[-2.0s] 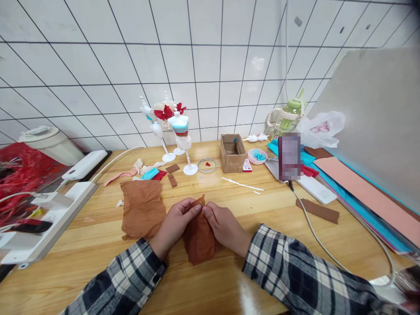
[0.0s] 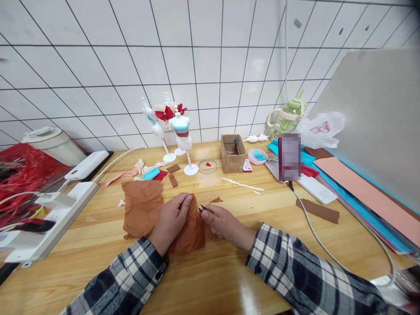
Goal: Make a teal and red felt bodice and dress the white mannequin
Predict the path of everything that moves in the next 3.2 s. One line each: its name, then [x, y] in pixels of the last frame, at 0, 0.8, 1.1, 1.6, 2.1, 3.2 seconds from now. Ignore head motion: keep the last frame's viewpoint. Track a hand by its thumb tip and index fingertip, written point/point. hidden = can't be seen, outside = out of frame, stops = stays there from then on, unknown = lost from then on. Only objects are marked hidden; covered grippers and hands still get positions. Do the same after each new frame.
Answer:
smaller brown crumpled sheet: [190, 231] [200, 207] [193, 205] [176, 195] [183, 195] [182, 194]
black thread snips: [203, 209] [221, 196] [217, 200] [208, 210] [200, 230] [198, 236]
left hand: [193, 199]/[195, 203] [210, 228]/[229, 232] [202, 206]/[209, 206] [189, 199]/[184, 195] [190, 198]/[188, 201] [193, 200]/[188, 204]
right hand: [200, 215]/[201, 222] [210, 201]/[212, 198] [207, 206]/[208, 200] [207, 205]/[204, 216] [195, 220]/[195, 228] [191, 225]/[194, 229]

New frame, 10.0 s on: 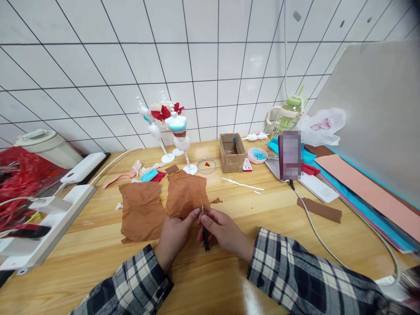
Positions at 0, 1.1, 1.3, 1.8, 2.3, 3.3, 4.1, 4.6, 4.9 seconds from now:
smaller brown crumpled sheet: [186, 194] [185, 207] [184, 208] [184, 208] [187, 211] [188, 214] stops
black thread snips: [205, 229] [204, 212] stops
left hand: [201, 208]/[199, 209] [190, 210]/[193, 201] [192, 210]/[194, 202] [192, 210]/[193, 201] [194, 211]/[197, 203] [194, 209]/[197, 206] stops
right hand: [202, 216]/[201, 224] [205, 216]/[210, 225] [203, 221]/[208, 230] [203, 219]/[207, 229] [201, 221]/[206, 228] [201, 220]/[206, 229] [202, 218]/[206, 226] stops

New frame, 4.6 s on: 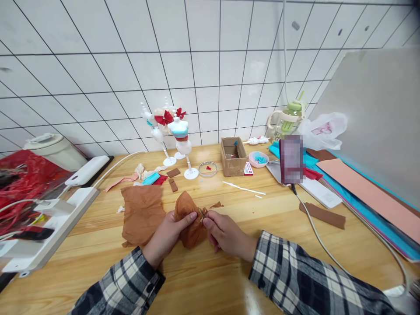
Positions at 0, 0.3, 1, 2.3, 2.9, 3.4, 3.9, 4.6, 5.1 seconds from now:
smaller brown crumpled sheet: [190, 219] [190, 219] [167, 210] [176, 207] [174, 203] [192, 200] [196, 205] [198, 206] [192, 199]
black thread snips: [202, 217] [202, 218] [214, 212] [220, 204] [238, 166] [242, 160] [246, 160] [251, 181] [254, 178]
small brown scrap: [217, 205] [217, 205] hidden [214, 208] [229, 160] hidden hidden hidden hidden
left hand: [197, 215]/[202, 211] [197, 215]/[202, 210] [175, 207]/[174, 202] [181, 205]/[176, 192] [189, 217]/[188, 215] [194, 226]/[201, 213] [192, 225]/[200, 222] [194, 226]/[202, 227] [173, 200]/[176, 195]
right hand: [204, 220]/[208, 229] [203, 220]/[207, 230] [212, 218]/[210, 208] [217, 206]/[214, 201] [240, 166]/[236, 161] [239, 158]/[240, 156] [243, 160]/[244, 152] [249, 182]/[250, 178] [257, 180]/[254, 176]

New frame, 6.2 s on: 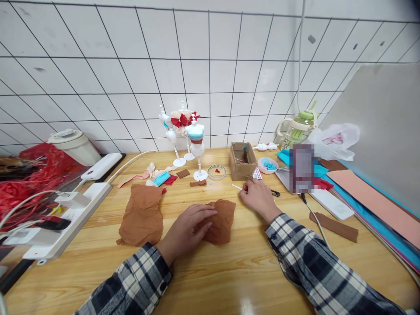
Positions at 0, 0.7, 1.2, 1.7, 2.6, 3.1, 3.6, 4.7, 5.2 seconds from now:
smaller brown crumpled sheet: [220, 220] [225, 215] [228, 210] stops
thin white tape strip: [238, 187] hidden hidden [249, 197] [249, 198] [249, 199] [217, 214] [223, 210] [217, 207]
left hand: [208, 223]/[218, 214] [243, 211]/[240, 197] [249, 194]/[248, 197] [249, 197]/[246, 199] [258, 203]/[257, 205] [250, 207]/[247, 209] [200, 220]/[213, 210] [217, 224]/[214, 230] [215, 223]/[219, 224]
right hand: [244, 190]/[246, 191] [252, 196]/[252, 198] [253, 194]/[252, 194] [252, 196]/[250, 197] [260, 180]/[257, 182] [257, 194]/[252, 186] [256, 191]/[262, 183] [233, 202]/[235, 206] [218, 221]/[217, 222]

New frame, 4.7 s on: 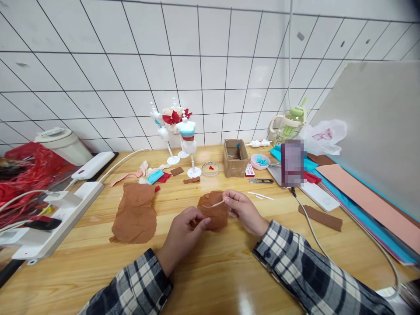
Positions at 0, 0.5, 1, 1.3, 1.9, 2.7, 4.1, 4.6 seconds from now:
thin white tape strip: [214, 205] [209, 203] [210, 202] [208, 204] [203, 213] [205, 212] [205, 212] [208, 209]
left hand: [209, 219]/[206, 225] [206, 218]/[211, 219] [204, 218]/[208, 218] [204, 218]/[211, 218] [205, 222]/[210, 225] [206, 221]/[211, 225] [202, 225]/[207, 227] [199, 215]/[198, 219]
right hand: [224, 197]/[226, 202] [210, 216]/[209, 217] [209, 218]/[204, 216] [212, 218]/[205, 214] [211, 222]/[210, 222] [211, 221]/[208, 219] [212, 220]/[212, 222] [224, 202]/[219, 202]

